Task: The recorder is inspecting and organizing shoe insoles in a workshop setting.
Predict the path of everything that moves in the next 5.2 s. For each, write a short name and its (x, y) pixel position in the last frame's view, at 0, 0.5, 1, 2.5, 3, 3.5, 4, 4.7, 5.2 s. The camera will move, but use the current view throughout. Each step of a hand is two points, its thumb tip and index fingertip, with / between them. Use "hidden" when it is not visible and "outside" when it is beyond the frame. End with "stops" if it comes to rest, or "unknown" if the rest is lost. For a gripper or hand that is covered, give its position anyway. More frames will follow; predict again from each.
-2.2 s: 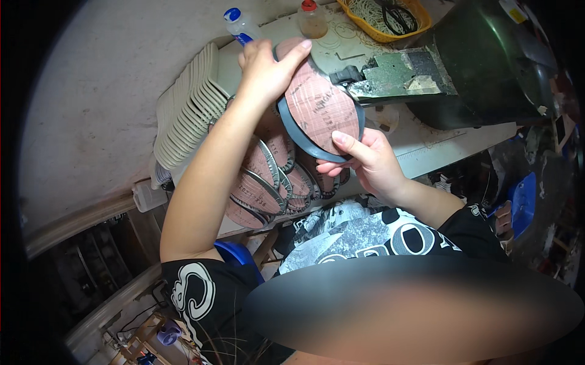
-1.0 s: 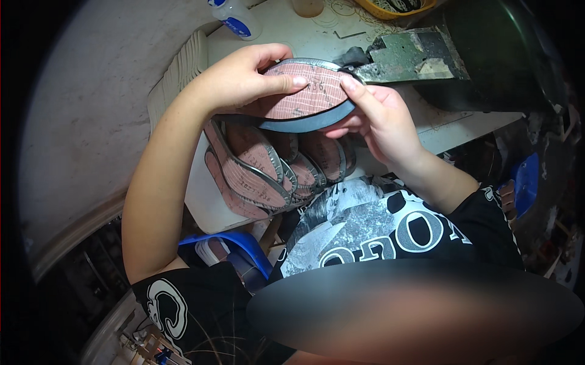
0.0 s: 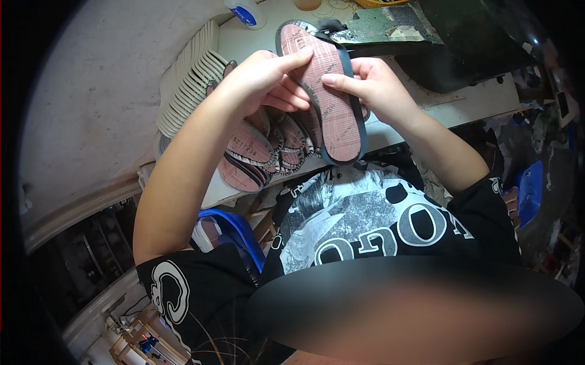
pink insole with dark edging: (327, 89) (322, 71) (320, 46) (333, 108) (341, 72) (270, 127) (238, 120) (208, 157) (208, 157)
pink insole with dark edging: hidden hidden hidden hidden hidden hidden (243, 148) (314, 114) (335, 95)
left hand: (317, 51)/(304, 83) (304, 44)/(291, 62) (304, 19)/(291, 6) (315, 49)/(298, 73) (306, 25)/(286, 51) (229, 107)/(234, 97) (234, 144)/(218, 153) (287, 117)/(292, 92) (319, 86)/(320, 74)
right hand: (326, 80)/(322, 81) (342, 125)/(338, 135) (340, 80)/(328, 96) (336, 61)/(325, 76) (369, 84)/(357, 97) (337, 156)/(337, 149) (266, 126)/(263, 81) (333, 137)/(318, 131) (339, 121)/(318, 117)

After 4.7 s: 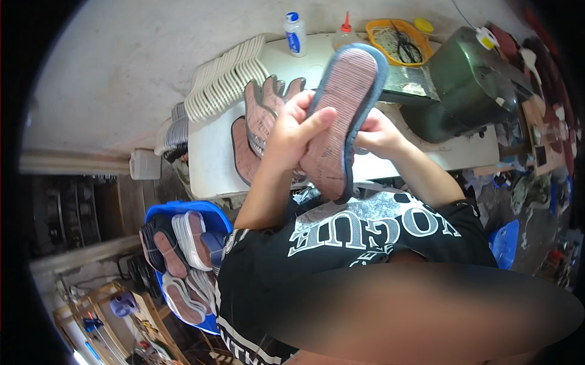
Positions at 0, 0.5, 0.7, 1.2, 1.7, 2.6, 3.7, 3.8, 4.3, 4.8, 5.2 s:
pink insole with dark edging: (339, 120) (358, 110) (355, 109) (331, 95) (330, 96) (330, 101) (313, 91) (309, 95) (327, 126) (335, 115) (337, 101)
left hand: (327, 113)/(330, 102) (349, 101)/(349, 97) (346, 99)/(345, 95) (340, 89)/(326, 73) (339, 90)/(331, 76) (326, 70)/(313, 79) (320, 93)/(310, 87) (321, 92)/(310, 90) (335, 90)/(319, 113) (330, 91)/(310, 101) (328, 75)/(310, 84)
right hand: (347, 140)/(335, 137) (354, 129)/(340, 125) (345, 126)/(332, 122) (331, 113)/(330, 126) (331, 117)/(330, 130) (343, 132)/(332, 141) (342, 100)/(330, 117) (343, 96)/(333, 115) (333, 116)/(326, 124) (336, 113)/(333, 120) (343, 136)/(329, 149)

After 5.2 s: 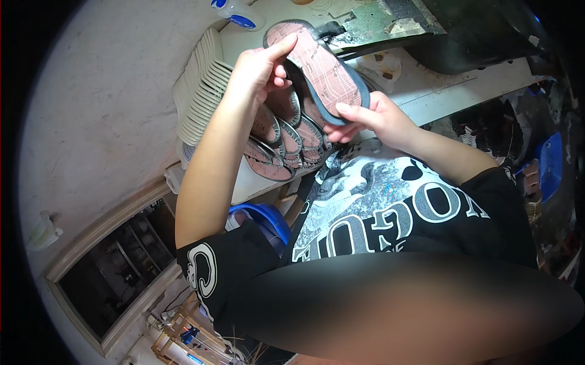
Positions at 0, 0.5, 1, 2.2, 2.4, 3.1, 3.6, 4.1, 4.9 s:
pink insole with dark edging: (317, 71) (309, 56) (300, 67) (325, 81) (277, 120) (266, 150) stops
pink insole with dark edging: hidden hidden hidden hidden (243, 170) (203, 179) (326, 103) (315, 86) (317, 65)
left hand: (295, 40)/(281, 59) (296, 40)/(294, 11) (310, 61)/(293, 64) (286, 39)/(282, 70) (201, 85)/(225, 99) (202, 171)/(199, 159) (318, 109)/(324, 86) (328, 74)/(315, 64) (301, 27)/(293, 42)
right hand: (340, 111)/(332, 126) (332, 79)/(313, 87) (331, 59)/(315, 77) (351, 86)/(341, 97) (310, 107)/(298, 111) (304, 144)/(296, 141) (338, 141)/(322, 133) (327, 113)/(339, 118) (343, 104)/(337, 116)

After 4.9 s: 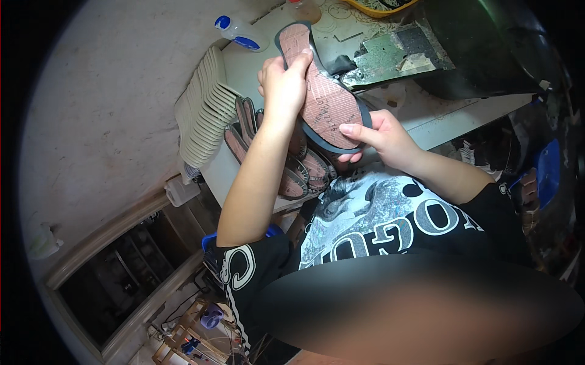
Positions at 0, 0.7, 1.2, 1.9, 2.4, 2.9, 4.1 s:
pink insole with dark edging: (320, 93) (298, 99) (294, 106) (336, 126) (325, 117) (322, 101) (299, 145)
left hand: (304, 52)/(296, 65) (312, 87)/(291, 71) (301, 82)/(276, 89) (317, 91)/(312, 114) (306, 93)/(293, 110) (304, 66)/(283, 41) (315, 113)/(302, 120)
right hand: (344, 131)/(338, 141) (329, 114)/(319, 120) (325, 85)/(318, 102) (331, 112)/(336, 113) (346, 159)/(344, 158) (335, 131)/(330, 140) (338, 94)/(328, 109)

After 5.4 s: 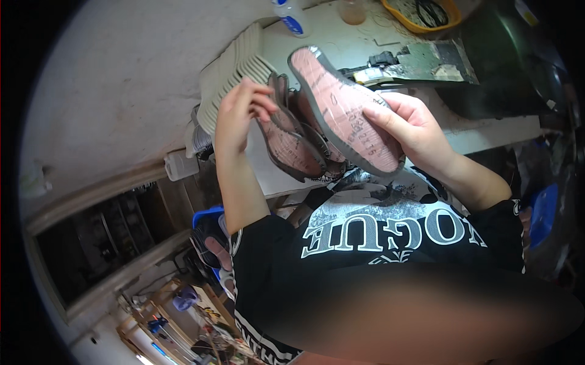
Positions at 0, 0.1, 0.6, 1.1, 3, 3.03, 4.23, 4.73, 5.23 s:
pink insole with dark edging: (346, 111) (317, 117) (307, 114) (309, 103) (288, 151) (288, 150) hidden hidden hidden
stack of pink and black insoles: (313, 146) (313, 146) (312, 148) (306, 142) (264, 150) (264, 149) (281, 132) (273, 140) (267, 146)
pink insole with dark edging: hidden hidden hidden hidden (326, 87) (326, 87) (332, 87) (300, 101) (286, 123)
pink insole with dark edging: hidden hidden hidden hidden (327, 123) (327, 123) (327, 123) (327, 123) (315, 111)
left hand: (246, 79)/(267, 92) (223, 112)/(235, 110) (279, 118)/(283, 112) (295, 112)/(289, 101) (271, 137)/(260, 135) (269, 137)/(262, 134) (299, 121)/(261, 117) (281, 123)/(251, 118) (281, 130)/(244, 126)
right hand: (368, 109)/(351, 111) (337, 107)/(321, 108) (316, 122)/(318, 88) (323, 145)/(312, 99) (296, 176)/(288, 129) (297, 176)/(288, 129) (336, 133)/(330, 108) (334, 145)/(325, 112) (344, 128)/(345, 85)

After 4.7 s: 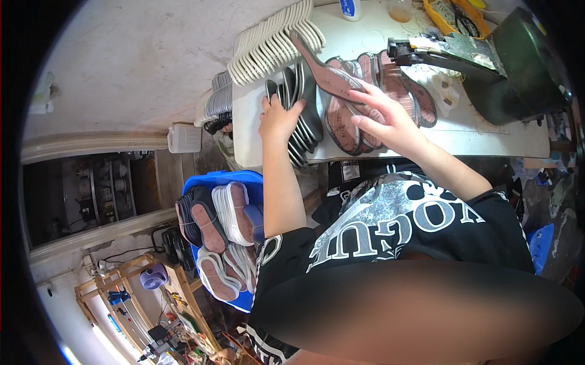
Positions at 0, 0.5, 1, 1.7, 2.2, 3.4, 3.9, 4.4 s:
stack of pink and black insoles: (294, 114) (289, 118) (288, 113) (299, 110) (298, 108) (294, 110) (303, 108) (305, 102)
pink insole with dark edging: (334, 78) (308, 106) (302, 100) (316, 112) (316, 112) hidden hidden hidden
pink insole with dark edging: (358, 105) (344, 92) (317, 91) (331, 102) (331, 102) (327, 107) (322, 106) hidden
small bunch of pink insoles: hidden (367, 97) (367, 97) (354, 100) (349, 104) (345, 107) (338, 103) (341, 81)
left hand: (303, 104)/(273, 95) (303, 110)/(266, 100) (300, 113)/(265, 102) (312, 106)/(270, 95) (315, 106)/(270, 93) (328, 93)/(314, 84) (318, 97)/(309, 94) (351, 88)/(353, 83)
right hand: (358, 125)/(354, 95) (368, 115)/(376, 77) (326, 143)/(320, 103) (348, 124)/(367, 88) (350, 114)/(367, 74) (342, 136)/(352, 96) (340, 130)/(336, 99) (331, 142)/(345, 109)

